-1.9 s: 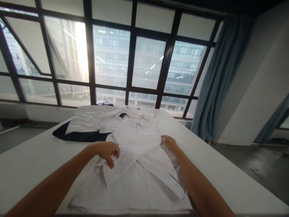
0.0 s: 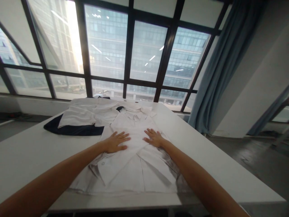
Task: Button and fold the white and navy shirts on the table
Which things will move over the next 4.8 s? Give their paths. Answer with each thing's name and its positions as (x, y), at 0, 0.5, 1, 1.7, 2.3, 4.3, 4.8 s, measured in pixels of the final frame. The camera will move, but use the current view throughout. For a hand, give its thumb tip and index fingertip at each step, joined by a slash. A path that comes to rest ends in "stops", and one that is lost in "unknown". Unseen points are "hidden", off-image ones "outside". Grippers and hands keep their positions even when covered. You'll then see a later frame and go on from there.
white button-up shirt: (133, 149) (134, 149) (137, 151) (148, 151) (147, 153) (139, 148) (139, 146)
left hand: (127, 147)/(131, 139) (115, 131)/(113, 131) (107, 145)/(100, 144) (142, 149)/(137, 153) (139, 152)/(140, 141) unknown

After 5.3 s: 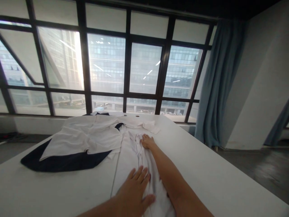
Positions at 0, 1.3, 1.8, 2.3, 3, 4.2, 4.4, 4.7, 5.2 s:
white button-up shirt: (135, 166) outside (143, 181) (141, 165) (145, 173) (145, 180) (144, 176) (141, 176) (139, 168)
left hand: (155, 197)/(152, 175) outside (130, 151)/(121, 159) (125, 140)/(127, 140) (131, 174)/(117, 183) (126, 192)/(108, 206) (126, 180)/(110, 193) (123, 170)/(110, 184) (123, 146)/(120, 150)
right hand: (141, 139)/(143, 135) (178, 214)/(165, 202) (151, 155)/(158, 161) unknown

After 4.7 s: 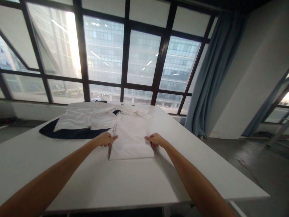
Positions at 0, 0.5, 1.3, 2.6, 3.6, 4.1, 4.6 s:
white button-up shirt: (131, 137) (130, 135) (129, 136) (129, 136) (163, 128) (173, 128) (176, 127)
left hand: (119, 136)/(110, 144) (119, 122)/(117, 125) (128, 136)/(125, 130) (128, 148)/(127, 139) (125, 145)/(124, 139) (125, 146)/(123, 138) unknown
right hand: (145, 137)/(149, 142) (142, 123)/(142, 124) (130, 130)/(133, 126) (133, 140)/(134, 135) (164, 136)/(161, 131) (166, 133)/(165, 131) (167, 132)/(166, 127)

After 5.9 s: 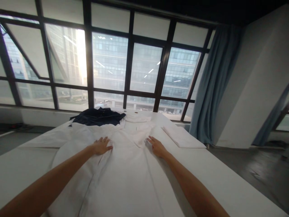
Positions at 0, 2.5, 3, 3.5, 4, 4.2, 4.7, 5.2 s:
white long-sleeved shirt: (111, 158) (130, 153) (132, 141) (133, 145) (135, 146) (136, 150) (136, 151) (135, 153)
left hand: (111, 146)/(110, 140) (124, 127)/(120, 129) (126, 111)/(125, 109) (128, 135)/(125, 130) (124, 134)/(122, 134) (116, 150)/(110, 153) (117, 154)/(116, 158) (100, 148)/(100, 157)
right hand: (154, 146)/(148, 139) (137, 131)/(138, 131) (143, 113)/(146, 113) (137, 135)/(141, 133) (141, 139)/(142, 136) (158, 148)/(154, 144) (169, 151)/(161, 147) (167, 152)/(161, 146)

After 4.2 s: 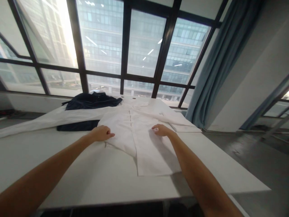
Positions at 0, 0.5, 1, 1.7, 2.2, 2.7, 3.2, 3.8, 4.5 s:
white long-sleeved shirt: (134, 136) (134, 136) (134, 139) (134, 148) (133, 144) (130, 146) stops
left hand: (114, 136)/(107, 138) (115, 140)/(114, 143) (95, 135)/(96, 144) (114, 152)/(119, 145) (126, 132)/(127, 132) (129, 128)/(128, 130) (130, 126)/(129, 132) stops
right hand: (156, 133)/(152, 130) (167, 136)/(159, 132) (165, 137)/(159, 132) (166, 142)/(162, 139) (129, 129)/(133, 130) (132, 129)/(133, 132) (131, 127)/(132, 129) stops

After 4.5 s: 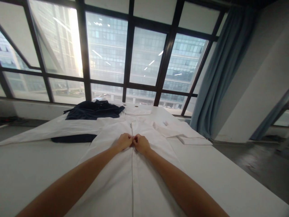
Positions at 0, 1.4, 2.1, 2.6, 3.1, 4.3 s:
left hand: (134, 137)/(132, 143) (132, 138)/(130, 138) (134, 145)/(135, 141) (133, 133)/(132, 134) (137, 132)/(134, 136) (135, 132)/(134, 137)
right hand: (133, 139)/(135, 140) (134, 139)/(135, 143) (139, 140)/(139, 141) (136, 135)/(138, 136) stops

